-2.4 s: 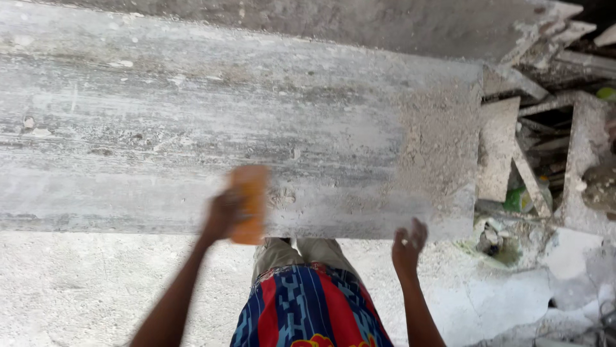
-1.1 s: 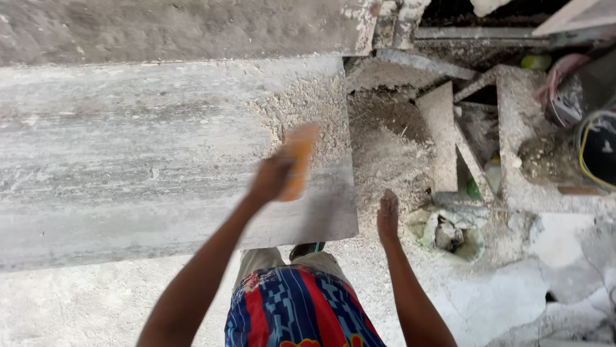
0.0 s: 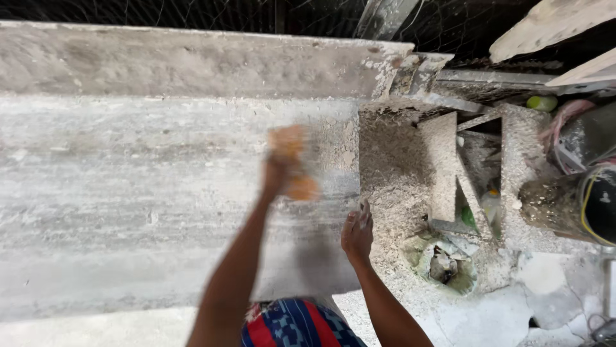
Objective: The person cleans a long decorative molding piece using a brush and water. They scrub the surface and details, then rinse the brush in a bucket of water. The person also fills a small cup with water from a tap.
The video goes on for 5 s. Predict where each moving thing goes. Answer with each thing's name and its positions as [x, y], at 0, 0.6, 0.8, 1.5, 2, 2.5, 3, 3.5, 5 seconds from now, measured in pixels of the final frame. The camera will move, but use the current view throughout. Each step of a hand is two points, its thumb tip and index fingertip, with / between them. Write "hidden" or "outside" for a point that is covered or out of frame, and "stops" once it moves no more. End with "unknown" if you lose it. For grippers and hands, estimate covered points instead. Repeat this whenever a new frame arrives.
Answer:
orange plastic scraper: [292, 162] [214, 138] [370, 154] outside outside outside outside outside outside
left hand: [287, 140]/[300, 148] [228, 123]/[207, 112] [387, 152]/[384, 148] outside outside outside outside outside outside
right hand: [352, 211]/[361, 199] [349, 219]/[357, 208] [356, 216]/[373, 204] [276, 244]/[279, 229] outside outside outside outside outside

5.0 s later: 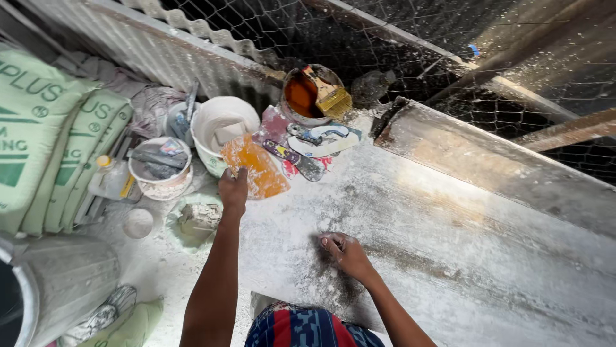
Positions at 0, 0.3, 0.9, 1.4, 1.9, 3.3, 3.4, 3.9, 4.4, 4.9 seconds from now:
orange plastic scraper: [255, 168] [265, 158] [280, 168] stops
long decorative molding mold: [520, 175] [520, 175] [520, 175] outside [593, 283] outside outside [532, 346] [521, 341] [514, 337]
left hand: [246, 163]/[240, 164] [260, 149]/[256, 164] [404, 182]/[407, 162] [447, 144]/[447, 133] [389, 255]/[400, 253] [379, 332]/[396, 331] [382, 327]/[398, 326] [341, 271]/[322, 276] [340, 275]/[323, 283] [335, 251]/[320, 267]
right hand: [324, 241]/[321, 238] [325, 233]/[324, 234] [353, 242]/[351, 232] [480, 298]/[463, 292] [602, 298]/[577, 287] outside outside [488, 345]/outside outside outside

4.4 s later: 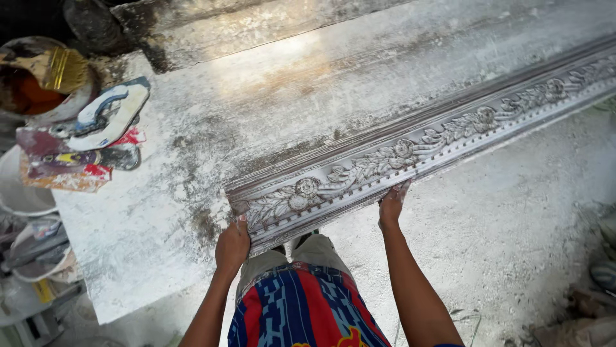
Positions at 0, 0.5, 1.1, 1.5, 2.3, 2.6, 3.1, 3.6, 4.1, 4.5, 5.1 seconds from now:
long decorative molding mold: [433, 142] [417, 146] [414, 158] stops
paintbrush with black handle and yellow bristles: [50, 67] [50, 67] [50, 67] [29, 59] [2, 79] outside [45, 88] [254, 186] [477, 123] outside outside
left hand: [242, 217]/[241, 233] [218, 203]/[223, 224] [36, 65]/[34, 69] [47, 56]/[48, 56] [38, 80]/[25, 63] [28, 76]/[17, 63] [38, 87]/[53, 74] [262, 199]/[274, 185] [473, 129]/[474, 130] outside outside
right hand: [398, 180]/[413, 174] [399, 175]/[411, 170] [209, 187]/[217, 191] [217, 198]/[220, 198] [220, 195]/[222, 196] [247, 196]/[249, 199] [250, 199]/[248, 200] [353, 240]/[346, 234] [450, 251]/[440, 241] [512, 217]/[503, 208] [607, 162]/[597, 155]

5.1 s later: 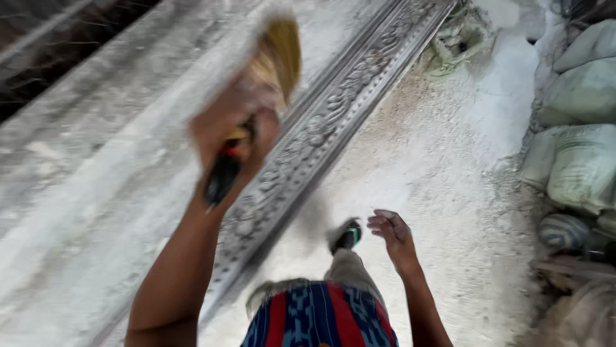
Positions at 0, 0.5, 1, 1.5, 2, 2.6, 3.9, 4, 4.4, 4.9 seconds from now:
paintbrush with black handle and yellow bristles: [252, 108] [338, 7] outside [434, 2] [415, 48] [406, 62] [230, 267] [212, 292] outside outside
left hand: [271, 121]/[276, 111] [385, 7]/outside outside [439, 8]/outside [422, 49]/[420, 47] [413, 70]/[411, 63] [245, 284]/[249, 259] [226, 303]/[230, 288] outside outside
right hand: [380, 221]/[374, 212] [429, 136]/[420, 136] [459, 86]/[448, 90] [467, 58]/[456, 63] [464, 66]/[454, 72] [466, 75]/[456, 79] [339, 290]/[332, 282] [328, 300]/[322, 292] outside outside

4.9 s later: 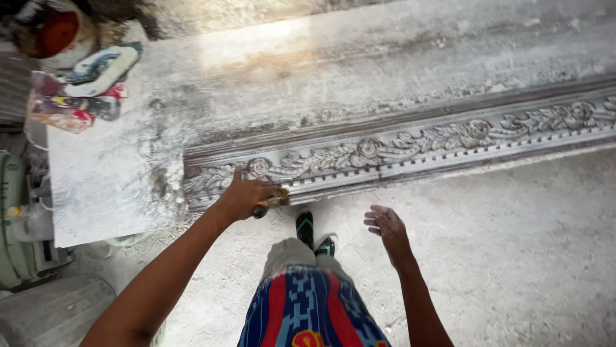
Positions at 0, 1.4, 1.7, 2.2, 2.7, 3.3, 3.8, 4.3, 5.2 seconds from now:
paintbrush with black handle and yellow bristles: [270, 200] [292, 140] [367, 125] [490, 104] outside outside outside outside outside
left hand: [262, 203]/[278, 189] [298, 143]/[290, 148] [376, 131]/[365, 135] [503, 110]/[481, 119] outside outside outside outside outside
right hand: [378, 213]/[371, 207] [360, 227]/[358, 223] [412, 228]/[406, 223] [565, 214]/[553, 206] outside outside outside outside outside

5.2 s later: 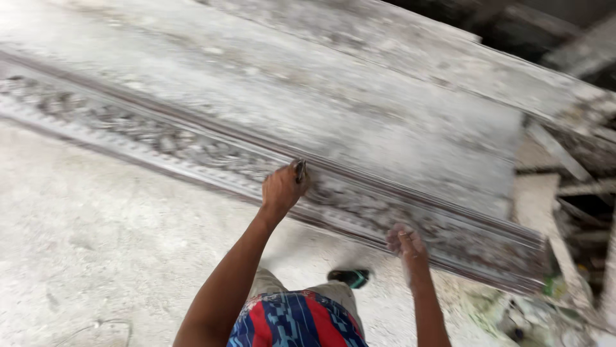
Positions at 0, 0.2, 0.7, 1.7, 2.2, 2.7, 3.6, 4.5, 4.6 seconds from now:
paintbrush with black handle and yellow bristles: [300, 173] [236, 140] [112, 107] outside outside outside outside [6, 84] outside
left hand: [305, 177]/[298, 171] [236, 144]/[234, 133] [117, 110]/[112, 96] outside outside outside outside outside outside
right hand: [402, 230]/[395, 225] [335, 201]/[332, 197] [204, 150]/[204, 149] outside/[12, 85] outside outside outside/[10, 87] [33, 83]/[53, 88] [55, 88]/[71, 92]

